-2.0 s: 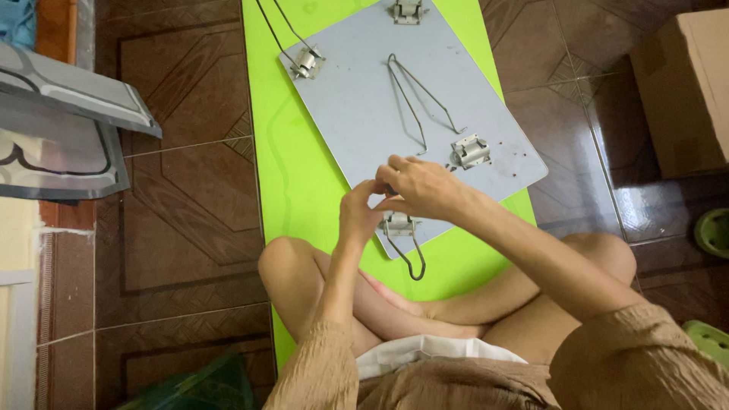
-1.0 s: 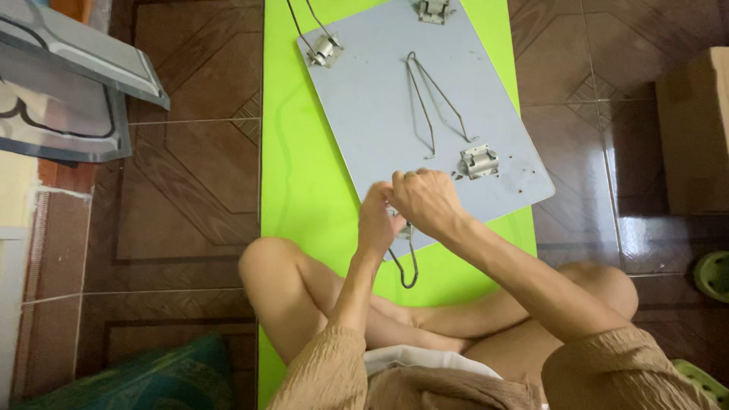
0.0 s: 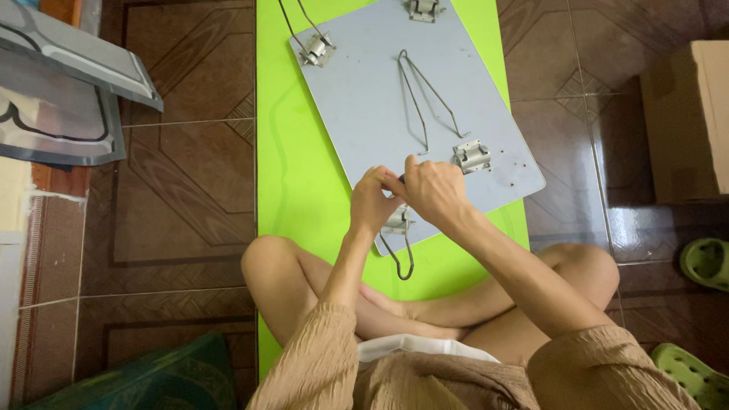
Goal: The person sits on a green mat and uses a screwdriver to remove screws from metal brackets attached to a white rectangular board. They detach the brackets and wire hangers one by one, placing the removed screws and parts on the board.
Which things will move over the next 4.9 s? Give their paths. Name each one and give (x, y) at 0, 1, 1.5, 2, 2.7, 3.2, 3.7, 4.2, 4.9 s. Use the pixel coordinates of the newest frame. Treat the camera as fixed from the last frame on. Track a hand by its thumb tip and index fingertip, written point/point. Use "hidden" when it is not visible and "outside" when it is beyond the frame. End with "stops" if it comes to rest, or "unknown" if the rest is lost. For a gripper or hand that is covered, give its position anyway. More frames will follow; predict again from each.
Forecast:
orange and blue screwdriver: (402, 180) (499, 161) (501, 185) (439, 183) (437, 182) (418, 194) hidden hidden (423, 185)
left hand: (405, 195)/(395, 183) (417, 178)/(417, 175) (425, 171)/(425, 159) (428, 197)/(428, 185) (425, 199)/(428, 184) (415, 207)/(418, 196) (421, 209)/(412, 199) (428, 202)/(425, 191) (429, 195)/(410, 189)
right hand: (387, 182)/(418, 179) (516, 154)/(530, 153) (518, 176)/(530, 177) (432, 182)/(447, 176) (427, 183)/(442, 177) (409, 200)/(425, 188) (418, 197)/(423, 193) (420, 191)/(447, 194) (411, 195)/(437, 184)

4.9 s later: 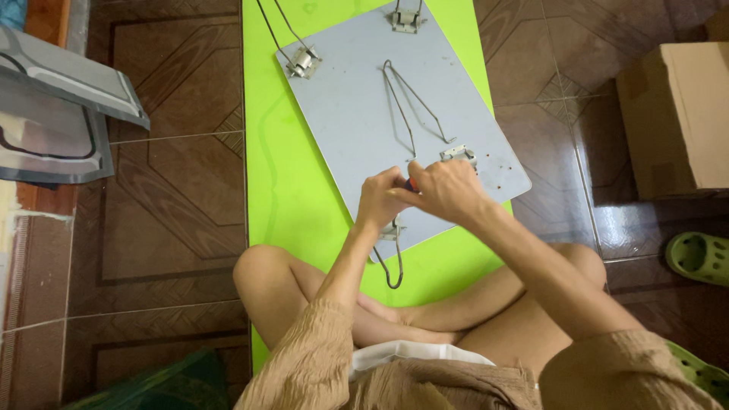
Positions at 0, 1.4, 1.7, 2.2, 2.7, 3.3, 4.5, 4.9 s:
orange and blue screwdriver: (410, 184) (404, 199) (409, 196) (407, 192) (408, 198) (421, 180) (461, 159) (341, 159)
left hand: (417, 195)/(398, 189) (410, 204)/(402, 197) (411, 200)/(403, 178) (411, 203)/(410, 181) (417, 217)/(405, 198) (398, 210)/(399, 190) (461, 185)/(455, 149) (354, 157)/(354, 154)
right hand: (399, 194)/(424, 183) (414, 208)/(404, 193) (410, 195)/(408, 181) (405, 193)/(418, 185) (401, 196)/(428, 193) (435, 180)/(428, 171) (465, 153)/(477, 139) (412, 261)/(385, 222)

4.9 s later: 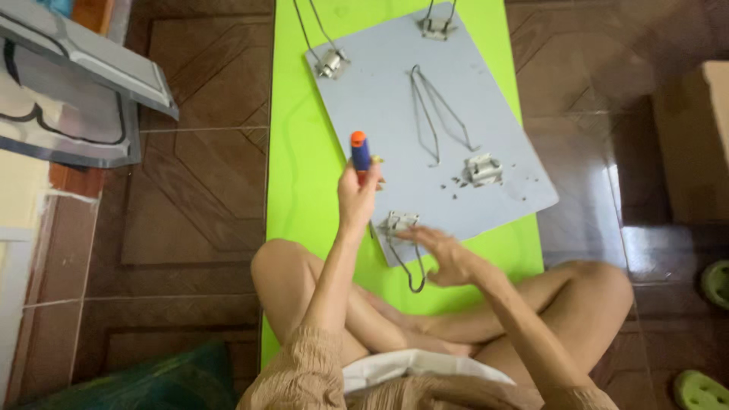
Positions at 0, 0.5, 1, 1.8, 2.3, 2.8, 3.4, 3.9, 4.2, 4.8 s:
orange and blue screwdriver: (362, 162) (344, 194) (370, 200) (370, 185) (396, 177) (396, 202) (391, 203) (394, 227) (377, 241) (391, 219)
wire hairpin leg: (410, 264) (409, 247) (412, 175) (407, 160) stops
left hand: (375, 160)/(375, 157) (355, 184)/(356, 189) (389, 192)/(383, 203) (379, 172)/(382, 181) (382, 177)/(400, 171) (393, 225)/(389, 219) (390, 228)/(388, 223) (395, 243)/(390, 224) (389, 248)/(384, 234) (396, 226)/(391, 202)
right hand: (428, 268)/(403, 227) (386, 243)/(391, 243) (394, 178)/(400, 204) (394, 149)/(417, 164) (379, 176)/(405, 171) (383, 193)/(403, 194) (377, 194)/(399, 198) (381, 239)/(393, 222) (380, 255)/(376, 235) (393, 225)/(391, 209)

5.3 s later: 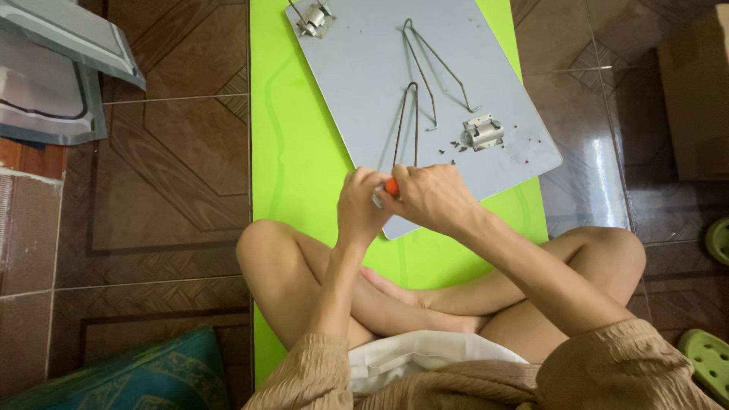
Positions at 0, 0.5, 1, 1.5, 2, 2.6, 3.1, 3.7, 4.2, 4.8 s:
orange and blue screwdriver: (391, 188) (395, 187) (399, 187) (405, 188) (410, 190) (406, 191) (411, 177) (440, 175) (457, 175) (522, 162)
left hand: (395, 192)/(388, 179) (408, 204)/(403, 191) (399, 193)/(397, 175) (407, 201)/(405, 179) (414, 205)/(405, 187) (415, 202)/(400, 185) (413, 200)/(400, 184) (383, 207)/(374, 198) (386, 207)/(374, 202) (448, 153)/(443, 145)
right hand: (382, 195)/(406, 184) (395, 195)/(414, 186) (410, 191)/(391, 181) (409, 190)/(416, 180) (402, 198)/(425, 188) (403, 190)/(428, 179) (399, 183)/(425, 173) (451, 166)/(465, 159) (474, 163)/(489, 160) (549, 153)/(562, 156)

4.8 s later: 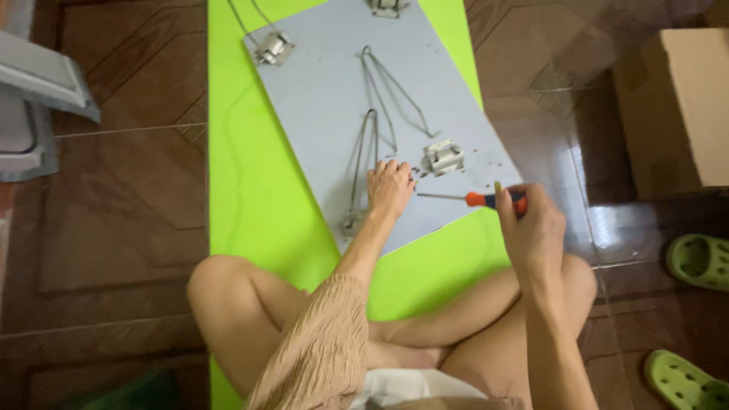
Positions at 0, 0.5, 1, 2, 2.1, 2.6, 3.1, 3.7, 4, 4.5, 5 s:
orange and blue screwdriver: (476, 199) (452, 203) (389, 217) hidden hidden hidden (382, 231) (374, 247) (377, 237) (378, 244) (381, 236)
left hand: (413, 183)/(407, 176) (406, 207)/(408, 186) (386, 237)/(386, 228) (374, 250)/(371, 233) (374, 249)/(368, 235) (390, 253)/(388, 231) (392, 236)/(373, 230) (386, 246)/(386, 229) (391, 237)/(374, 232) (390, 244)/(384, 224) (391, 242)/(385, 229)
right hand: (501, 190)/(514, 193) (474, 187)/(484, 189) (376, 203)/(403, 213) (370, 255)/(363, 245) (363, 260)/(356, 242) (374, 244)/(383, 233) (362, 242)/(384, 223) (383, 248)/(373, 235) (365, 248)/(384, 231) (385, 257)/(371, 230) (381, 254)/(382, 232)

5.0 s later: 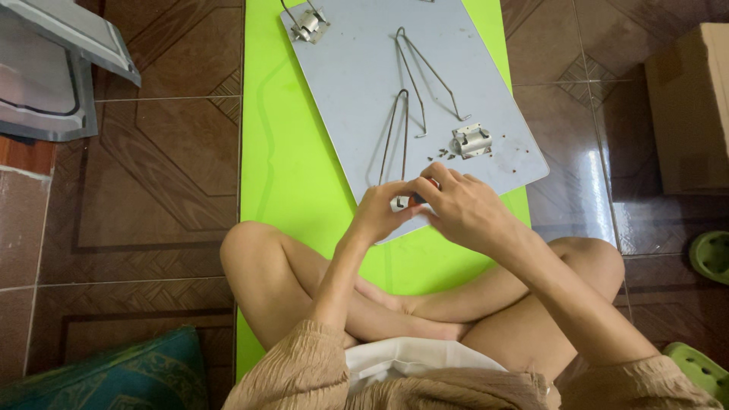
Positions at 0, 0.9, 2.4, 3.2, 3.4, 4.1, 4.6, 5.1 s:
orange and blue screwdriver: (419, 196) (427, 197) (540, 183) (483, 191) (476, 194) (513, 182) (543, 128) (542, 107)
white rectangular board: (413, 98) (413, 98) (413, 98) (416, 95) (412, 95) (411, 97) (412, 114) (426, 111)
left hand: (422, 209)/(416, 196) (427, 215)/(414, 194) (417, 134)/(410, 124) (342, 118)/(331, 136) (337, 116)/(331, 140) (337, 146)/(351, 162) (388, 197)/(395, 204) (433, 197)/(449, 218)
right hand: (418, 213)/(420, 192) (416, 194)/(440, 184) (575, 193)/(546, 204) (509, 198)/(491, 199) (509, 197)/(493, 199) (536, 183)/(523, 188) (572, 121)/(563, 128) (574, 84)/(566, 95)

